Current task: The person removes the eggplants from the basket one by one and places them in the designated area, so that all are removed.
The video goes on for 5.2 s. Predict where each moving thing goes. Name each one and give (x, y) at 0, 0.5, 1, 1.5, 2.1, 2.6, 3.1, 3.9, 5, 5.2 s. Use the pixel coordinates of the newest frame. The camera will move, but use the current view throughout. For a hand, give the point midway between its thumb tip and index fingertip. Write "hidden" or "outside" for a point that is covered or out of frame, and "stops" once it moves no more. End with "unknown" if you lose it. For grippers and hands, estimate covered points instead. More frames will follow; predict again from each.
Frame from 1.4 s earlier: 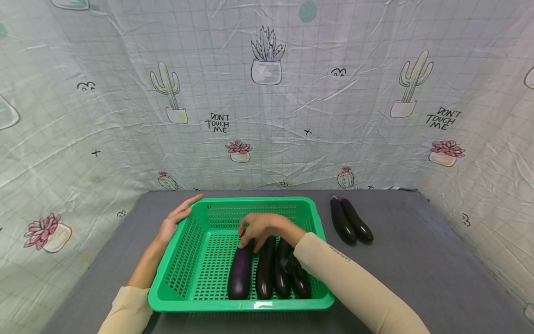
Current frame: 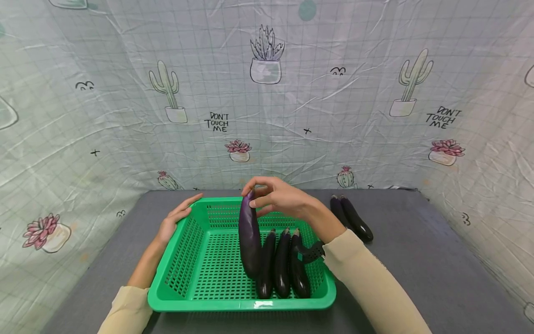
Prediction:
large purple eggplant: (249, 236) (290, 213) (342, 205) (377, 202) (387, 207) (380, 208) (380, 214) (376, 218) (372, 221) (372, 222)
right hand: (243, 201) (283, 181) (338, 170) (376, 173) (383, 181) (377, 187) (374, 193) (369, 201) (364, 207) (365, 207)

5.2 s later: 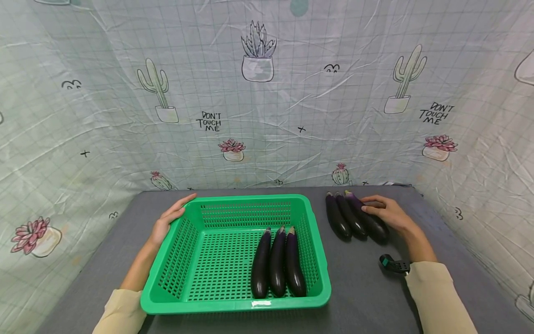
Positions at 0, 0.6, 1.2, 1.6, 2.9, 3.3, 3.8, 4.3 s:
right hand: (359, 204) (360, 206) (362, 206) (362, 206) (306, 186) (262, 208) (248, 236) (239, 248)

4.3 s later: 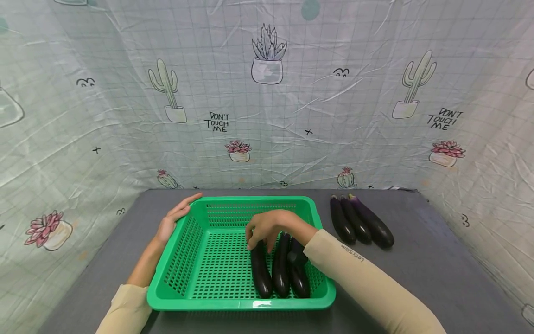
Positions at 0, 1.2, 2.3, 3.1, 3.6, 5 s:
slender dark eggplant: (259, 269) (251, 271) (244, 253) (266, 228) (299, 223) (368, 210)
right hand: (245, 248) (230, 265) (225, 244) (252, 216) (288, 204) (369, 190)

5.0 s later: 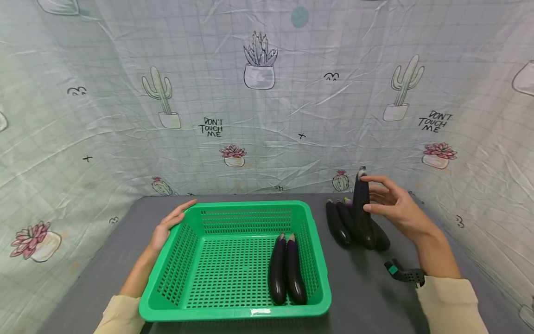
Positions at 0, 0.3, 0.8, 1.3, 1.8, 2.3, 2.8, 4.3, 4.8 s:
slender dark eggplant: (362, 212) (374, 211) (381, 209) (393, 209) (393, 212) (391, 218) (387, 221) (383, 223) (383, 223)
right hand: (362, 192) (372, 190) (377, 192) (384, 193) (385, 196) (382, 201) (378, 206) (374, 214) (374, 214)

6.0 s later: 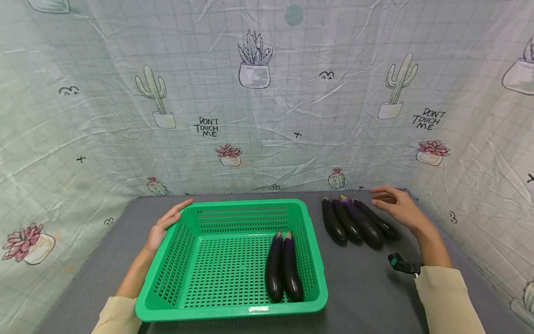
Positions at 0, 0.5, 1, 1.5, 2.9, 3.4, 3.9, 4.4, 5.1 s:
curved dark eggplant: (274, 268) (274, 268) (274, 268) (274, 268) (265, 269) (259, 263) (255, 261) (255, 261) (255, 248)
right hand: (369, 196) (360, 186) (323, 191) (272, 217) (247, 251) (237, 250) (235, 256) (234, 254) (236, 238)

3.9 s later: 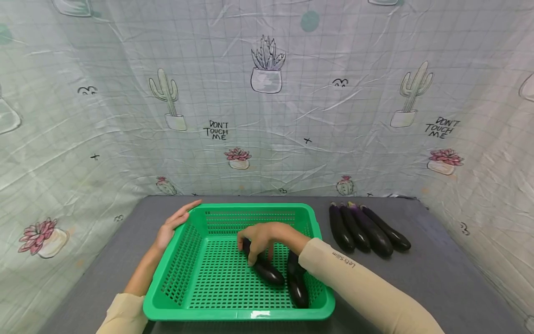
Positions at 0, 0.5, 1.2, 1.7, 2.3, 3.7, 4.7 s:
curved dark eggplant: (262, 265) (262, 265) (262, 252) (272, 239) (295, 227) (364, 214) (397, 213)
right hand: (242, 260) (241, 258) (244, 243) (259, 228) (284, 211) (362, 202) (393, 202)

